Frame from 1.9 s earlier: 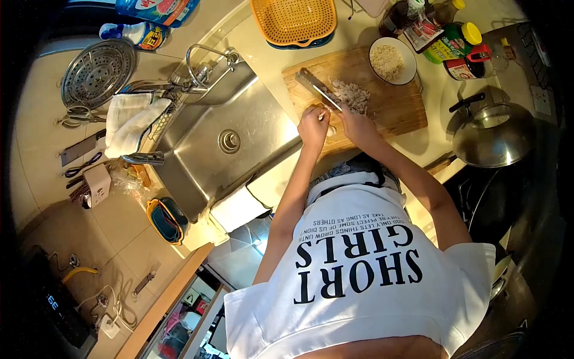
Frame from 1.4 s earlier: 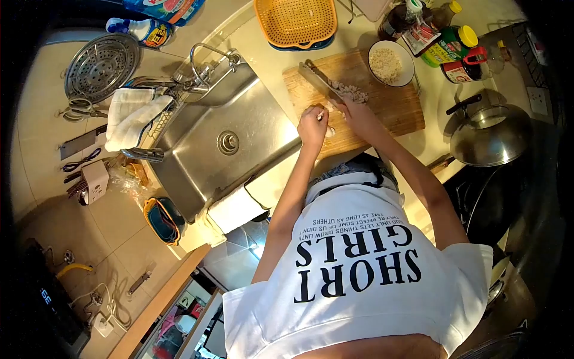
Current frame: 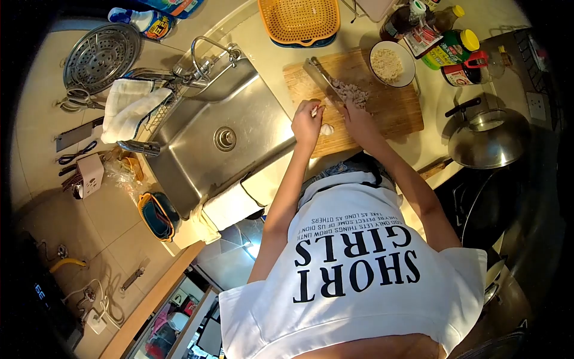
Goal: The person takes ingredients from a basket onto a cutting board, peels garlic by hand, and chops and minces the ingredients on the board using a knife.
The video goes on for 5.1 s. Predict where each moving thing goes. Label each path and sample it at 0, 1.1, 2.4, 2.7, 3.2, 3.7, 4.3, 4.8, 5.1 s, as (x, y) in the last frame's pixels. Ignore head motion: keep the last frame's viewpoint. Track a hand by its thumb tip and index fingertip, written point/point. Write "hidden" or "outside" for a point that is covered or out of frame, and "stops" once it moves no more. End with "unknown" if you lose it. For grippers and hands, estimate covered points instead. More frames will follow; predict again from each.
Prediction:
steel cleaver: (326, 79) (326, 80) (323, 76) (323, 76) (353, 86) (348, 99) (339, 105) (344, 103) (331, 97)
peeled garlic clove: (317, 109) (320, 108) (291, 114) (308, 122) (322, 104) (316, 111) (317, 109) (325, 107) (323, 107)
pile of chopped garlic: (352, 93) (352, 93) (352, 93) (352, 93) (341, 104) (348, 97) stops
left hand: (322, 108)/(318, 105) (325, 104)/(323, 102) (298, 108)/(293, 107) (317, 118)/(312, 115) (331, 105)/(323, 98) (324, 114)/(318, 105) (313, 116)/(308, 113) (325, 115)/(320, 105) (323, 116)/(321, 108)
right hand: (343, 107)/(347, 105) (342, 112)/(347, 112) (341, 112)/(342, 108) (340, 100)/(343, 99) (370, 114)/(372, 112) (365, 127)/(368, 127) (357, 130)/(360, 129) (359, 131)/(362, 131) (349, 125)/(351, 124)

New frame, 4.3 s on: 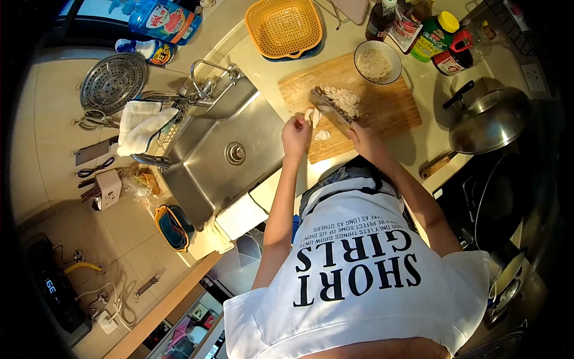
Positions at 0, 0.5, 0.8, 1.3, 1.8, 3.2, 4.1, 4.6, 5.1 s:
steel cleaver: (330, 109) (334, 106) (321, 103) (301, 97) (309, 97) (298, 90) (311, 102) (298, 97) (309, 104)
left hand: (308, 123)/(304, 120) (320, 120)/(313, 112) (317, 122)/(315, 114) (317, 123)/(316, 118) (316, 122)/(315, 118) (316, 122)/(313, 120) stops
right hand: (350, 131)/(353, 130) (351, 131)/(355, 131) (341, 128)/(344, 126) (328, 120)/(324, 111) (336, 120)/(335, 115) (320, 113)/(319, 106) (336, 123)/(336, 116) (322, 115)/(321, 111) (334, 124)/(336, 121)

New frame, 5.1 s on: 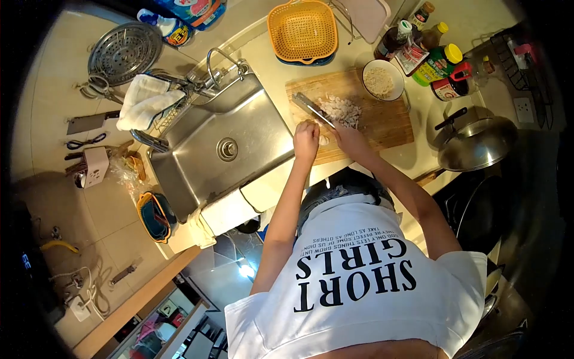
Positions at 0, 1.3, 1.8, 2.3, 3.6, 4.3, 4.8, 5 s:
steel cleaver: (314, 109) (319, 110) (323, 121) (306, 113) (313, 117) (327, 117) (317, 121) (321, 123)
right hand: (335, 131)/(337, 129) (338, 132)/(341, 130) (346, 140)/(347, 135) (327, 130)/(328, 124) (335, 132)/(338, 127) (347, 135)/(351, 130) (339, 137)/(345, 136) (344, 139)/(348, 137)

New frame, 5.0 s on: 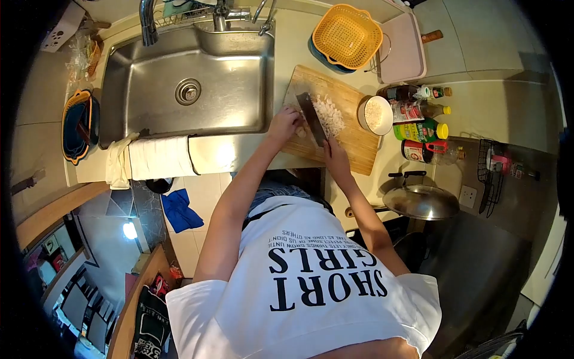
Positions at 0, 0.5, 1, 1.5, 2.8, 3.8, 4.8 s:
steel cleaver: (311, 118) (308, 111) (324, 113) (312, 114) (312, 107) (303, 92) (309, 109)
right hand: (325, 142)/(328, 142) (319, 136)/(323, 135) (332, 137)/(335, 137) (323, 139)/(327, 141) (321, 134)/(325, 136) (312, 115)/(316, 117) (317, 133)/(321, 135)

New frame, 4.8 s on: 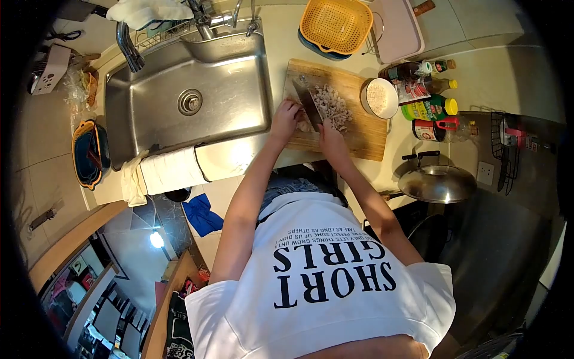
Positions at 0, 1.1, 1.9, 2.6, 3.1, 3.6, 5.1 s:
steel cleaver: (308, 102) (329, 105) (322, 110) (305, 96) (309, 117) (309, 116) (302, 117)
left hand: (300, 113)/(300, 107) (314, 111)/(311, 107) (308, 127)/(305, 123) (307, 129)/(305, 128) (304, 128)/(304, 126) stops
right hand: (320, 126)/(324, 127) (337, 132)/(339, 133) (333, 139)/(334, 139) (321, 126)/(321, 121) (332, 145)/(329, 135) (331, 146)/(327, 139) (325, 144)/(323, 139)

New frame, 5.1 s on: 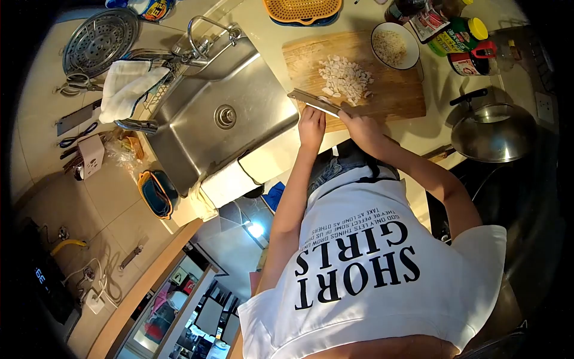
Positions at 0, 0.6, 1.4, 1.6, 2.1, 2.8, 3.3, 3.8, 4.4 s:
steel cleaver: (315, 101) (319, 79) (302, 80) (311, 83) (322, 98) (310, 89) (316, 94) (309, 77) (381, 90)
left hand: (323, 112)/(322, 111) (323, 111)/(322, 109) (322, 112)/(321, 111) (319, 113)/(318, 110) (320, 111)/(319, 110) (319, 109)/(315, 108) (319, 111)/(317, 110) (318, 106)/(314, 103) (296, 24)/(295, 14)
right hand: (350, 121)/(346, 116) (342, 101)/(345, 99) (330, 99)/(329, 96) (335, 104)/(338, 101) (346, 119)/(351, 118) (332, 111)/(337, 106) (340, 117)/(343, 113) (334, 102)/(332, 94) (390, 122)/(390, 121)

